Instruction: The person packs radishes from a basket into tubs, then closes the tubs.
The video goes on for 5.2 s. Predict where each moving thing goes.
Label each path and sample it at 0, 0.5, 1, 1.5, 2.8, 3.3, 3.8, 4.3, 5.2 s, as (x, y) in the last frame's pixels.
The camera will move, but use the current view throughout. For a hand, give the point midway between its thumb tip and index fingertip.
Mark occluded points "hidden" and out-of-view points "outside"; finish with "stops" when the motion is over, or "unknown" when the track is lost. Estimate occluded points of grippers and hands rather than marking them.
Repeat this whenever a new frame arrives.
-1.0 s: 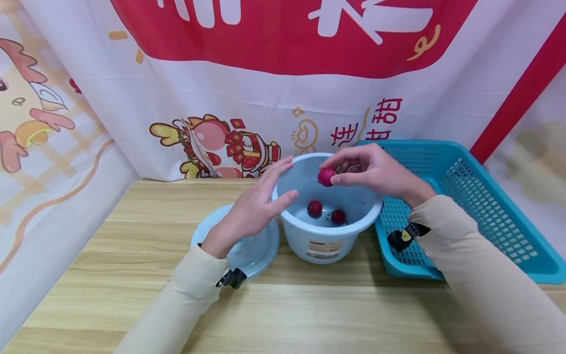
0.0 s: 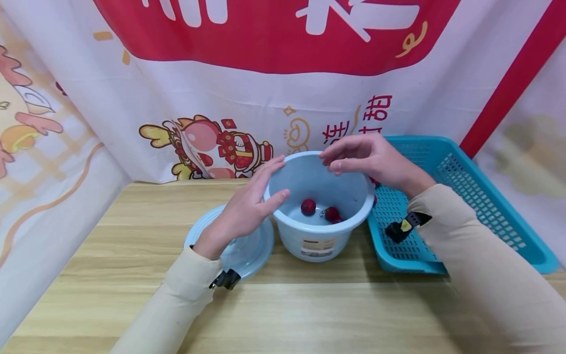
red radish: hidden (389, 179) (389, 179) (389, 179) (387, 182) (387, 169) (397, 145) (395, 135) (362, 144)
right hand: (324, 161) (375, 135) (396, 132) (390, 148) (382, 178) (381, 167) (392, 142) (391, 132) (360, 142)

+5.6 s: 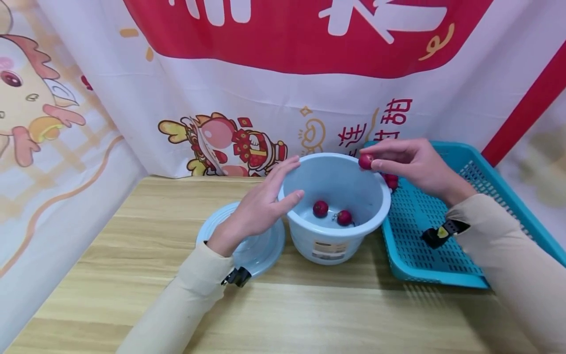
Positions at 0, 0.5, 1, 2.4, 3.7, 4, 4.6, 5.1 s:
red radish: (365, 161) (360, 172) (360, 178) (339, 227) stops
right hand: (363, 158) (357, 169) (357, 173) (357, 166) (412, 130) (408, 138) (393, 166) (390, 177)

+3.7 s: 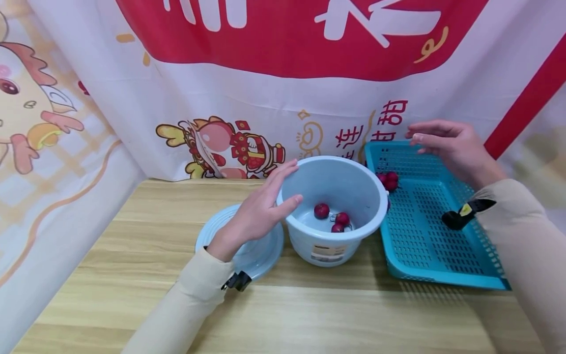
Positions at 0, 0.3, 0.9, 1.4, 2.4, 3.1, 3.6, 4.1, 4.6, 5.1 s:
red radish: (391, 185) (391, 185) (391, 185) (391, 185) (390, 184) (394, 161) (392, 143) (378, 140) (367, 145) (343, 169)
right hand: (408, 132) (404, 139) (390, 166) (387, 177) (385, 183) (388, 157) (388, 140) (377, 136) (365, 141) (339, 166)

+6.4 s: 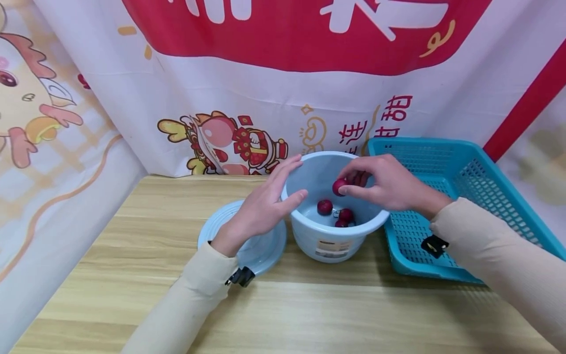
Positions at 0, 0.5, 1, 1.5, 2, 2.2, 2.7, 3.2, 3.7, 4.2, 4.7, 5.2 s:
red radish: (341, 187) (318, 217) hidden hidden hidden hidden hidden hidden hidden hidden hidden hidden
red radish: hidden hidden hidden hidden hidden hidden hidden hidden hidden hidden (389, 176) (405, 159)
right hand: (334, 187) (336, 187) (347, 162) (382, 137) (406, 136) (404, 142) (391, 159) (383, 179) (383, 182) (382, 181) (384, 175) (400, 155)

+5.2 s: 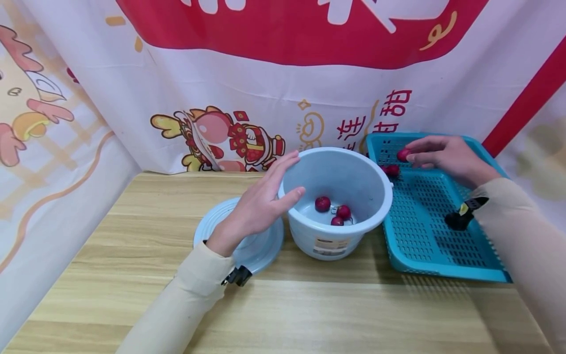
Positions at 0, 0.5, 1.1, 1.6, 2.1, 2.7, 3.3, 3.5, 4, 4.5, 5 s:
red radish: (404, 155) (401, 146) (375, 139) (340, 168) (338, 174) (304, 213) stops
right hand: (399, 151) (397, 143) (371, 137) (336, 166) (333, 175) (336, 173) (346, 163) (366, 149) (395, 149) (391, 168) (386, 187)

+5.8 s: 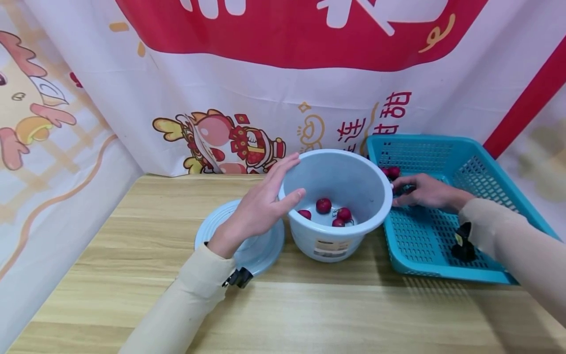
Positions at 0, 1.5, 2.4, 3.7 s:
red radish: hidden (402, 163) (376, 143) (329, 182)
right hand: (383, 195) (394, 159) (370, 139) (324, 182)

